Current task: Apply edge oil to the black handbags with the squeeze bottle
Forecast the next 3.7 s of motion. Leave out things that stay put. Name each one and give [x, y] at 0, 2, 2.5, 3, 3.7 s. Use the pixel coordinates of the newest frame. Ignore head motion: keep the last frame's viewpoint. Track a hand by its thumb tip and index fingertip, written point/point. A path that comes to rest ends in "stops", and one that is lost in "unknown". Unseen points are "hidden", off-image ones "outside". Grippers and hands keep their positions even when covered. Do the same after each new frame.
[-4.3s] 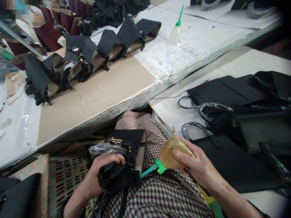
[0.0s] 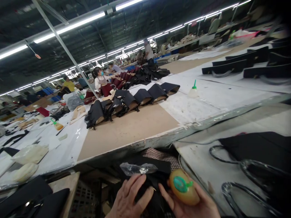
amber squeeze bottle with green nozzle: [183, 187] hidden hidden [217, 189] [200, 187]
black handbag with gold clasp: [145, 185] hidden hidden [151, 172] hidden

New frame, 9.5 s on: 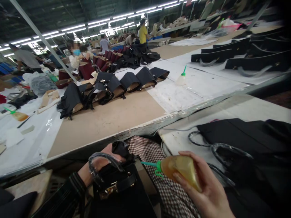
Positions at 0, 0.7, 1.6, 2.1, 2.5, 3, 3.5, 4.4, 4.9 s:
amber squeeze bottle with green nozzle: [179, 170] [179, 172] [182, 183] [185, 194] [191, 189] [187, 187] [190, 178] [174, 173] [173, 176]
black handbag with gold clasp: [122, 193] [124, 194] [125, 200] [127, 200] [126, 205] [127, 207] [127, 194] [126, 193] [126, 197]
left hand: [126, 161]/[127, 151] [125, 161]/[130, 151] [127, 162]/[130, 156] [129, 164]/[131, 154] [129, 168]/[132, 156] [126, 179]/[127, 169] [129, 188]/[130, 188] [127, 196]/[127, 198] [126, 202]/[125, 205]
right hand: [176, 170]/[181, 154] [173, 173]/[176, 156] [176, 184]/[178, 166] [179, 198]/[177, 177] [182, 190]/[184, 172] [179, 187]/[179, 172] [186, 174]/[189, 166] [170, 171]/[171, 163] [167, 174]/[168, 163]

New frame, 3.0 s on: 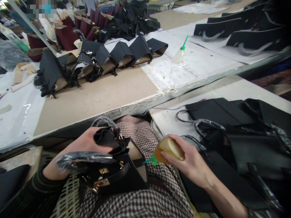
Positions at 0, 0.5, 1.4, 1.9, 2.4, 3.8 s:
amber squeeze bottle with green nozzle: [168, 151] [172, 145] [159, 142] [158, 144] [159, 151] [159, 154]
black handbag with gold clasp: [115, 168] [114, 159] [113, 159] [113, 161] [112, 164] [114, 168]
left hand: [114, 148]/[115, 140] [117, 155]/[117, 155] [114, 161]/[114, 162] [113, 165]/[112, 167] [116, 178]/[115, 177] [117, 183]/[118, 179]
right hand: [162, 151]/[164, 140] [170, 142]/[173, 136] [156, 140]/[157, 135] [153, 143]/[155, 135] [154, 153]/[156, 141] [156, 149]/[155, 149]

